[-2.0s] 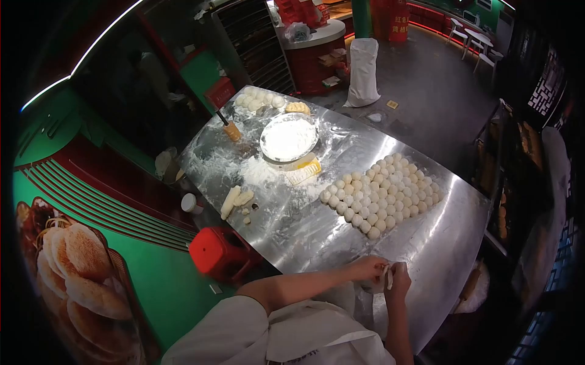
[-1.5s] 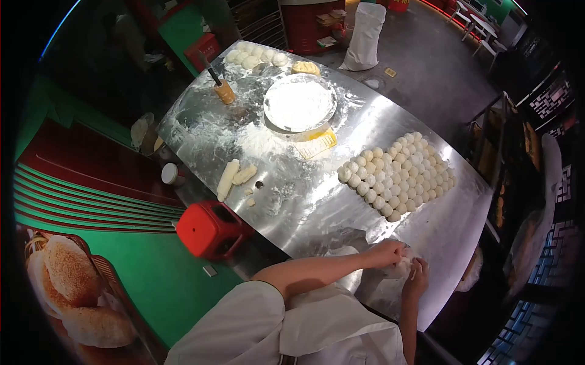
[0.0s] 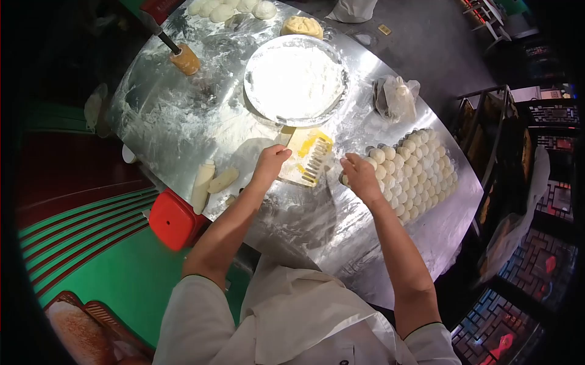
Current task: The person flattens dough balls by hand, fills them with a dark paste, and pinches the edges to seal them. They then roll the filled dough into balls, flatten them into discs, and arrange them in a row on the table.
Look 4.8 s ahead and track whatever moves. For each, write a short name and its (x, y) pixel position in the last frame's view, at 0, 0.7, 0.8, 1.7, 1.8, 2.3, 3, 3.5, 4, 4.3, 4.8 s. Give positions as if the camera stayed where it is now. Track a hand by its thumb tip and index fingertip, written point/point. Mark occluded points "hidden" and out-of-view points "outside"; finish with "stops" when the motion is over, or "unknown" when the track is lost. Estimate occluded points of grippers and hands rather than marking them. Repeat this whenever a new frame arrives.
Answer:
yellow slotted dough scraper: (305, 157) (316, 186) (315, 191) (398, 320) (399, 317) (459, 242) (437, 227) (436, 249) (406, 272) (411, 283) (351, 272)
left hand: (290, 154)/(290, 152) (279, 195)/(278, 187) (280, 201)/(279, 194) (305, 225)/(298, 214) (301, 222)/(295, 213) (297, 225)/(293, 215) (299, 227)/(295, 217) (303, 226)/(297, 216) (305, 224)/(296, 214) (308, 227)/(301, 217) (308, 227)/(305, 221)
right hand: (341, 161)/(344, 159) (320, 205)/(326, 188) (316, 213)/(319, 199) (397, 323)/(397, 321) (398, 319)/(399, 318) (460, 245)/(460, 243) (441, 232)/(440, 227) (436, 254)/(434, 251) (407, 277)/(405, 275) (410, 288)/(408, 285) (351, 281)/(351, 278)

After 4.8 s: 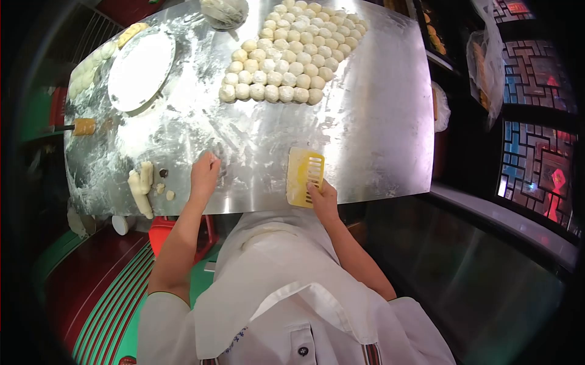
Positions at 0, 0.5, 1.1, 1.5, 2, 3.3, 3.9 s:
yellow slotted dough scraper: (305, 177) (249, 170) (161, 130) (127, 84) (132, 70) stops
left hand: (220, 161)/(217, 158) (189, 196)/(188, 187) (194, 190)/(196, 186) (199, 189)/(201, 186) (198, 192)/(200, 186) (244, 100)/(259, 83) (231, 198)/(244, 202)
right hand: (313, 187)/(313, 184) (254, 177)/(254, 171) (164, 131)/(167, 130) (122, 78)/(129, 77) (173, 110)/(174, 107) (283, 126)/(286, 117) (384, 154)/(379, 151)

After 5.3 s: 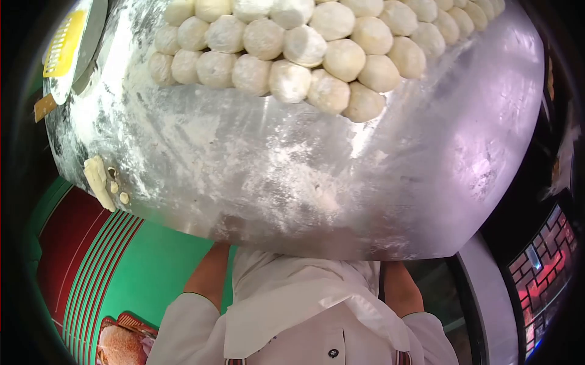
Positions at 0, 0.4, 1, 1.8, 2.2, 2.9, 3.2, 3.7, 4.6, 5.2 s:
dough ball: (363, 103) (363, 103) (363, 103) (363, 103) (363, 103) (363, 103) (363, 103) (379, 119) (377, 159) (384, 177)
left hand: (239, 222)/(235, 218) (234, 196)/(232, 193) (161, 216)/(168, 205) (207, 235)/(192, 225) (188, 223)/(168, 211) (187, 218)/(165, 207) (175, 213)/(158, 203) (263, 259)/(261, 254) (275, 218)/(277, 202) (241, 237)/(245, 230)
right hand: (377, 232)/(380, 231) (384, 216)/(386, 216) (431, 245)/(449, 247) (440, 248)/(454, 241) (441, 249)/(454, 242) (439, 242)/(456, 237) (414, 191)/(440, 167) (360, 141)/(393, 116) (368, 175)/(379, 160) (361, 191)/(376, 173)

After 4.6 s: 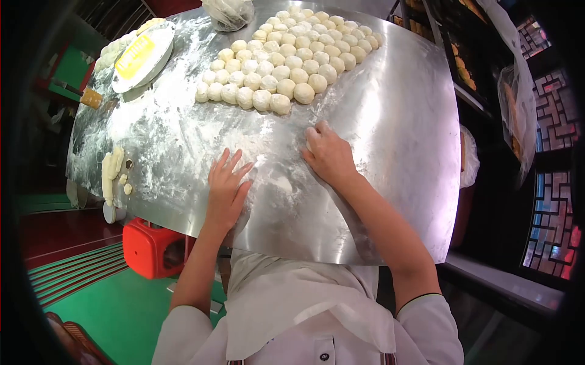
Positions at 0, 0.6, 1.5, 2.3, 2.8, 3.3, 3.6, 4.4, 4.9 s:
dough ball: (314, 141) (323, 157) (325, 168) (325, 201) (321, 193) (324, 192) (396, 165) (451, 138) (451, 139)
left hand: (247, 185)/(249, 167) (218, 205)/(223, 193) (216, 205)/(219, 197) (216, 205)/(220, 194) (304, 179)/(317, 160) (260, 181)/(270, 161) (212, 204)/(214, 188) (211, 202)/(211, 188) (210, 204)/(208, 189)
right hand: (309, 148)/(312, 135) (309, 168)/(315, 149) (323, 174)/(329, 157) (323, 213)/(327, 195) (345, 204)/(345, 180) (317, 207)/(341, 173) (391, 169)/(408, 155) (444, 141)/(458, 130) (304, 111)/(306, 85)

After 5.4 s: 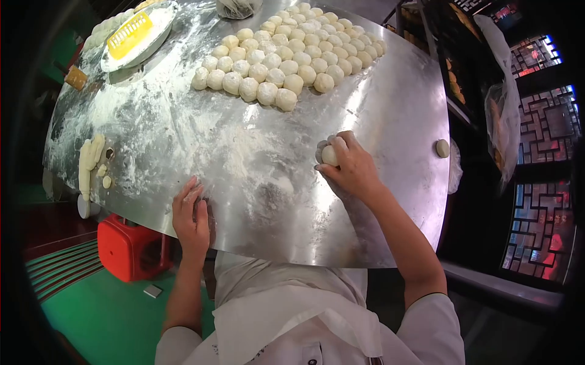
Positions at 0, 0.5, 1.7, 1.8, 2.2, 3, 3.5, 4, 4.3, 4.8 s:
dough ball: (332, 155) (332, 158) (351, 209) (400, 187) (443, 166) stops
dough ball: (324, 83) (324, 83) (324, 83) (324, 83) (324, 83) (324, 83) (344, 153) (344, 153) (345, 153) (330, 185)
right hand: (322, 165)/(332, 144) (303, 134)/(323, 105) (357, 215)/(366, 196) (406, 196)/(415, 183) (437, 179)/(456, 174) (334, 113)/(345, 88) (328, 161)/(340, 144) (323, 126)/(343, 99) (348, 154)/(357, 134) (309, 164)/(324, 136)

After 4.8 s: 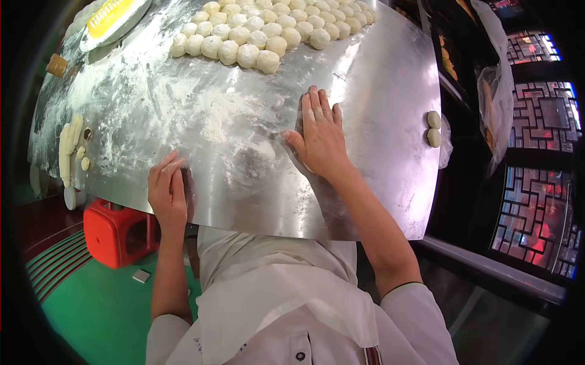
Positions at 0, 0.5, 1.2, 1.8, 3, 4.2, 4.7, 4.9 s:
dough ball: (315, 151) (423, 169) (433, 158) stops
dough ball: (319, 38) (319, 38) (319, 38) (319, 38) (339, 114) (380, 170) (430, 179) (429, 177)
right hand: (292, 128)/(309, 98) (422, 176)/(433, 168) (432, 159)/(451, 152) (339, 66)/(350, 46) (317, 87)/(335, 63) (385, 180)/(396, 162) (422, 186)/(444, 179) (421, 181)/(443, 175)

